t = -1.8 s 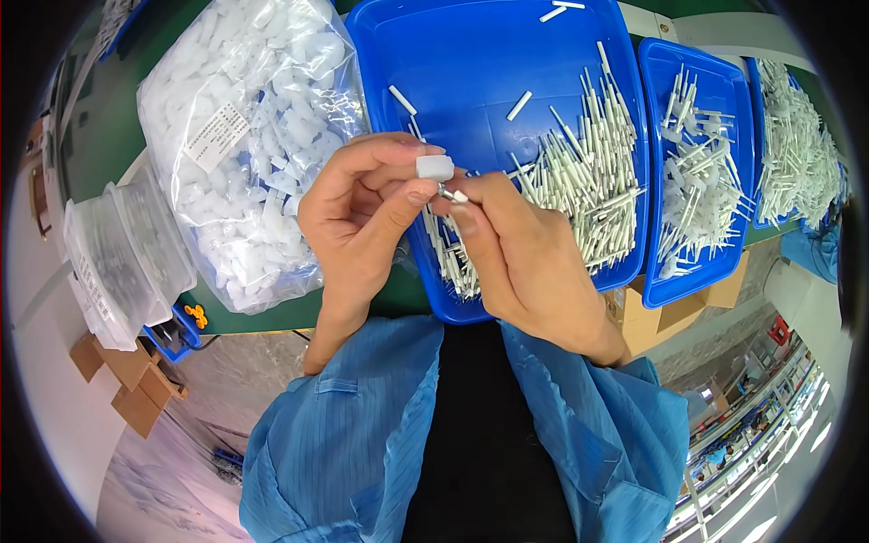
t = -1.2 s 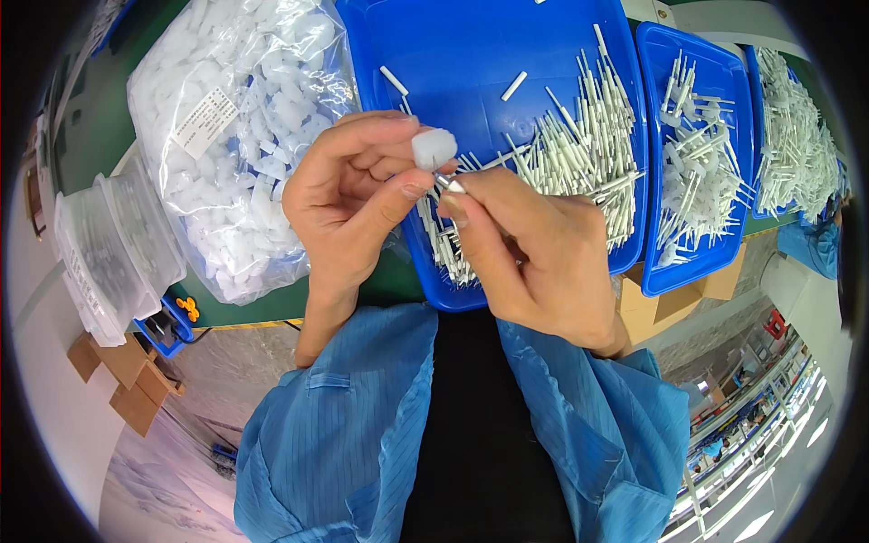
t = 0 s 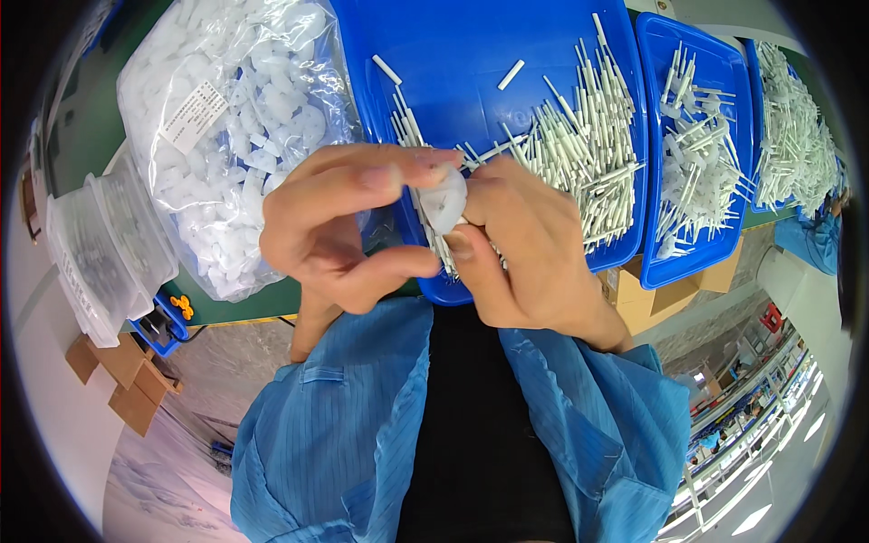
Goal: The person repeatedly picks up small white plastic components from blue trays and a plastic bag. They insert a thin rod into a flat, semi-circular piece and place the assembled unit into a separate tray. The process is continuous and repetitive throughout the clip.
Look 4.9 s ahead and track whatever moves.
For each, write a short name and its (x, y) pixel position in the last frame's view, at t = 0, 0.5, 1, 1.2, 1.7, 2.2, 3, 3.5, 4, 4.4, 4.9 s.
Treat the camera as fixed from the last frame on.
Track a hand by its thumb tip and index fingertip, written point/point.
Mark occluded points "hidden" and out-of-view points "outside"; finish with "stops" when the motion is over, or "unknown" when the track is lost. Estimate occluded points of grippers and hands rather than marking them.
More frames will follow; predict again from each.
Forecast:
white semicircular plastic piece: (443, 200) (433, 194) (425, 177) (373, 161) (374, 128) (412, 140) (428, 201) (447, 178) (346, 134) (394, 134) (396, 121)
thin white rod: (462, 220) (445, 216) (424, 211) (415, 208) (387, 199) (416, 196) hidden hidden (359, 224) (375, 227) (392, 213)
thin white rod: hidden hidden hidden hidden (485, 145) (440, 156) (442, 225) (408, 218) (370, 212) (393, 221) (409, 199)
thin white rod: hidden hidden hidden hidden hidden hidden hidden hidden hidden (482, 146) (453, 144)
left hand: (448, 250)/(406, 188) (448, 231)/(413, 177) (447, 206)/(444, 214) (384, 209)/(339, 166) (339, 146)/(350, 105) (393, 161)/(377, 124) (425, 238)/(376, 181) (446, 219)/(407, 189) (318, 168)/(295, 137) (352, 150)/(357, 111) (362, 144)/(355, 109)
right hand: (436, 230)/(450, 206) (444, 229)/(445, 200) (442, 189)/(440, 191) (459, 145)/(436, 123) (485, 169)/(485, 141) (439, 182)/(440, 169) (408, 226)/(432, 208) (445, 200)/(442, 190) (467, 151)/(441, 133) (531, 159)/(522, 142) (456, 168)/(445, 133)

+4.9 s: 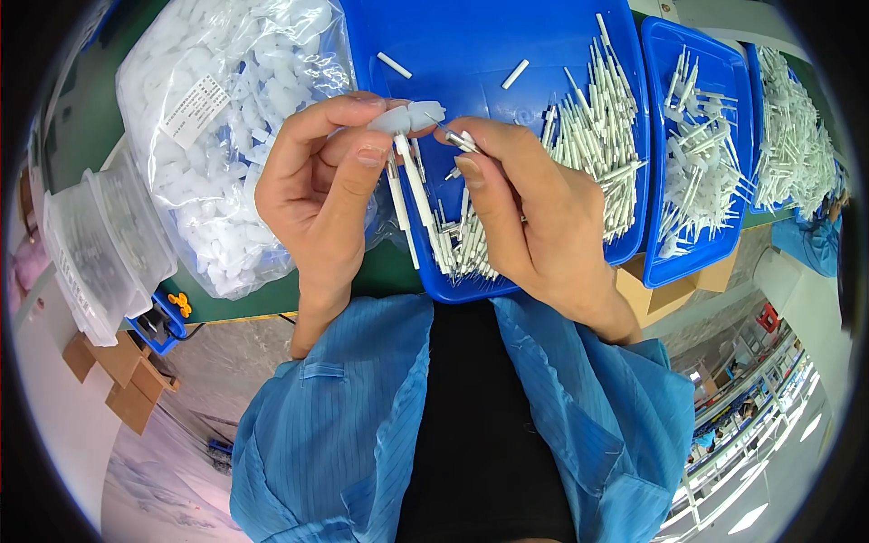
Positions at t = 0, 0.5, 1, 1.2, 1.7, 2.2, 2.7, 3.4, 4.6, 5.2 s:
white semicircular plastic piece: (407, 118) (406, 120) (398, 142) (392, 140) (372, 112) (395, 147) (406, 166) (412, 177) hidden hidden
thin white rod: (402, 210) (408, 182) (400, 196) (393, 198) (375, 204) hidden hidden hidden hidden hidden
thin white rod: (420, 197) (428, 166) (413, 163) (403, 162) (390, 192) (427, 201) (426, 234) hidden hidden hidden
thin white rod: (463, 143) (467, 167) (413, 213) (406, 209) (449, 165) (430, 153) (430, 177) hidden hidden hidden
clear bag of white plastic pieces: (230, 133) (230, 133) (230, 133) (230, 133) (230, 133) (230, 133) (230, 133) (230, 133) (239, 116) (211, 92)
left hand: (373, 140)/(365, 105) (383, 148)/(361, 117) (381, 161)/(379, 127) (375, 167)/(367, 123) (325, 139)/(345, 96) (398, 173)/(370, 135) (409, 201)/(375, 160) (429, 209)/(398, 147) (313, 127)/(225, 75) (231, 83)/(146, 50)
right hand: (466, 166)/(456, 131) (444, 192)/(441, 171) (421, 198)/(427, 171) (411, 209)/(413, 167) (440, 176)/(437, 165) (428, 176)/(441, 168) (417, 200)/(440, 188) (439, 200)/(442, 172) (744, 183)/(725, 137) (607, 144)/(585, 142)

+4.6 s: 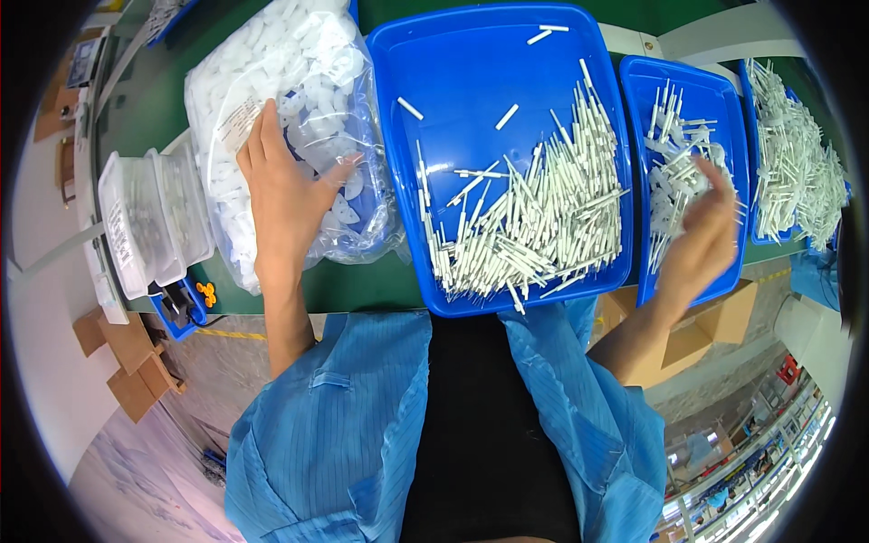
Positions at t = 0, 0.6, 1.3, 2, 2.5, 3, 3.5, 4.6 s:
clear bag of white plastic pieces: (288, 136) (268, 112) (252, 121) (275, 144) (275, 156) stops
handful of white plastic pieces: hidden hidden hidden (234, 123) (216, 104) (399, 87) (457, 99) (457, 99)
left hand: (347, 155)/(281, 100) (283, 108)/(215, 63) (254, 122)/(209, 78) (250, 125)/(241, 99) (245, 94)/(246, 60) (434, 87)/(418, 47) (450, 191)/(446, 93) (399, 143)/(392, 111)
right hand: (723, 199)/(704, 160) (588, 176)/(569, 176) (578, 173)/(560, 175) (561, 144)/(540, 151) (551, 147)/(536, 154) (515, 158)/(515, 149) (513, 172)/(487, 156) (545, 147)/(524, 124)

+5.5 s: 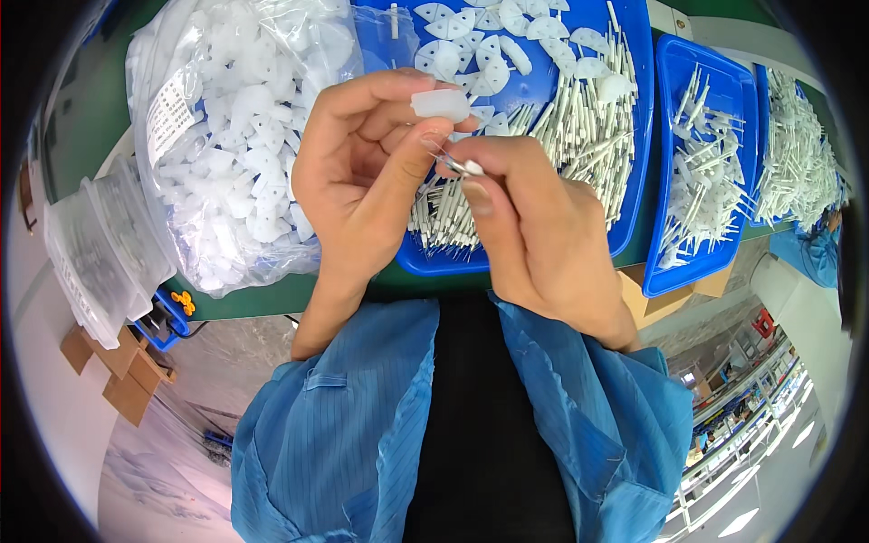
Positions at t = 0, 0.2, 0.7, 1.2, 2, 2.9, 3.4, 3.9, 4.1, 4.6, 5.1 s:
white semicircular plastic piece: (440, 105) (443, 107) (436, 145) (474, 198) (470, 171) (496, 215) (449, 128) (457, 126) (463, 132) (474, 151) (495, 175)
thin white rod: (466, 167) (497, 166) (456, 161) (493, 215) hidden hidden (445, 205) (467, 207) (470, 217) (472, 234) (475, 251)
thin white rod: hidden hidden hidden hidden hidden hidden (569, 119) (488, 176) (521, 192) (500, 162) (497, 191)
left hand: (431, 132)/(428, 84) (425, 132)/(416, 94) (427, 157)/(402, 131) (441, 188)/(437, 179) (472, 209)/(455, 150) (499, 251)/(486, 215) (419, 133)/(421, 103) (426, 146)/(421, 108) (429, 148)/(431, 118) (468, 174)/(456, 132) (480, 209)/(463, 161)
right hand: (468, 187)/(464, 161) (464, 168)/(484, 153) (460, 192)/(452, 187) (463, 229)/(465, 203) (478, 212)/(480, 187) (600, 158)/(583, 156) (582, 124)/(596, 103) (478, 183)/(489, 181) (493, 190)/(500, 196) (499, 183)/(497, 181) (469, 200)/(496, 183)

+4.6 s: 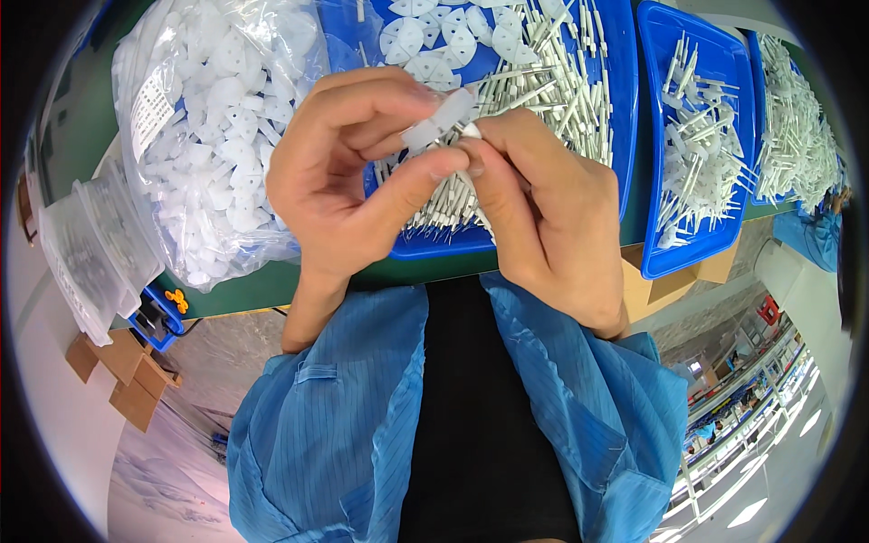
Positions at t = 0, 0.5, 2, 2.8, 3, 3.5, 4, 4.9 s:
white semicircular plastic piece: (440, 119) (461, 141) (404, 92) (419, 100) (433, 121) (437, 166) (445, 180) hidden
thin white rod: (440, 205) (443, 223) (401, 199) (408, 191) hidden hidden hidden hidden
thin white rod: (470, 130) (469, 161) (422, 184) (429, 181) (451, 194) (432, 235) hidden hidden
thin white rod: hidden hidden (575, 144) (459, 132) (466, 134) (456, 173) hidden hidden
left hand: (437, 145)/(418, 101) (448, 180)/(424, 127) (356, 121)/(366, 77) (387, 124)/(375, 84) (418, 148)/(397, 98) (432, 211)/(399, 158) (455, 207)/(436, 161) (410, 130)/(410, 103)
right hand: (470, 152)/(469, 151) (439, 173)/(466, 152) (542, 110)/(519, 87) (454, 159)/(465, 152) (456, 161)/(464, 150) (428, 194)/(454, 175) (457, 191)/(462, 148) (490, 125)/(486, 103)

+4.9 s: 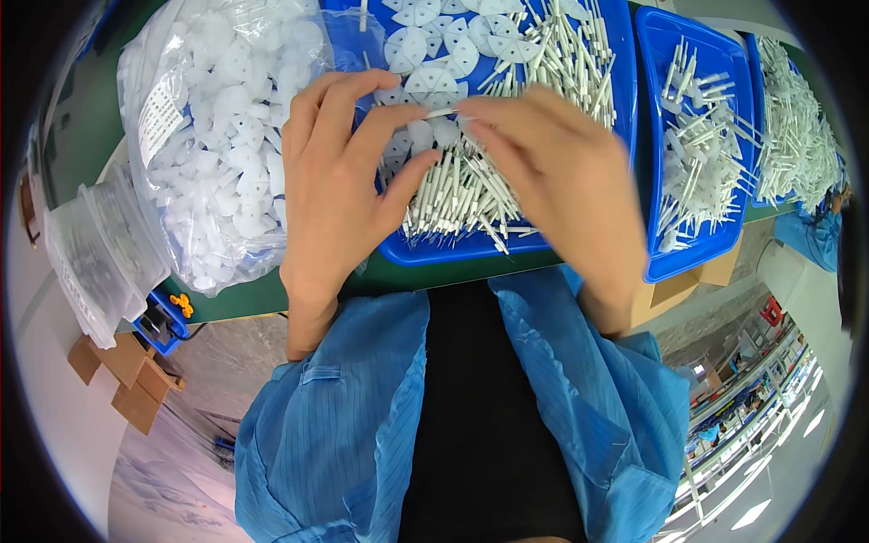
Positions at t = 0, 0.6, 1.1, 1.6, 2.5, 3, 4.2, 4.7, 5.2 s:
white semicircular plastic piece: hidden (425, 164) (387, 113) (412, 119) (413, 171) (433, 202) (456, 193) (448, 178) (382, 135)
thin white rod: hidden (558, 130) (448, 174) (443, 149) (435, 182) (452, 219) hidden hidden (389, 217)
left hand: (410, 139)/(410, 113) (423, 169)/(407, 113) (379, 135)/(359, 80) (396, 145)/(376, 107) (406, 184)/(380, 161) (420, 216)/(382, 200) (472, 227)/(447, 235) (454, 220)/(366, 112) (354, 163)/(353, 119)
right hand: (488, 133)/(483, 112) (565, 141)/(573, 123) (434, 193)/(443, 155) (430, 175)/(449, 162) (427, 215)/(434, 214) (413, 241)/(418, 209) (574, 80)/(555, 99) (517, 60)/(519, 54) (480, 166)/(470, 135)

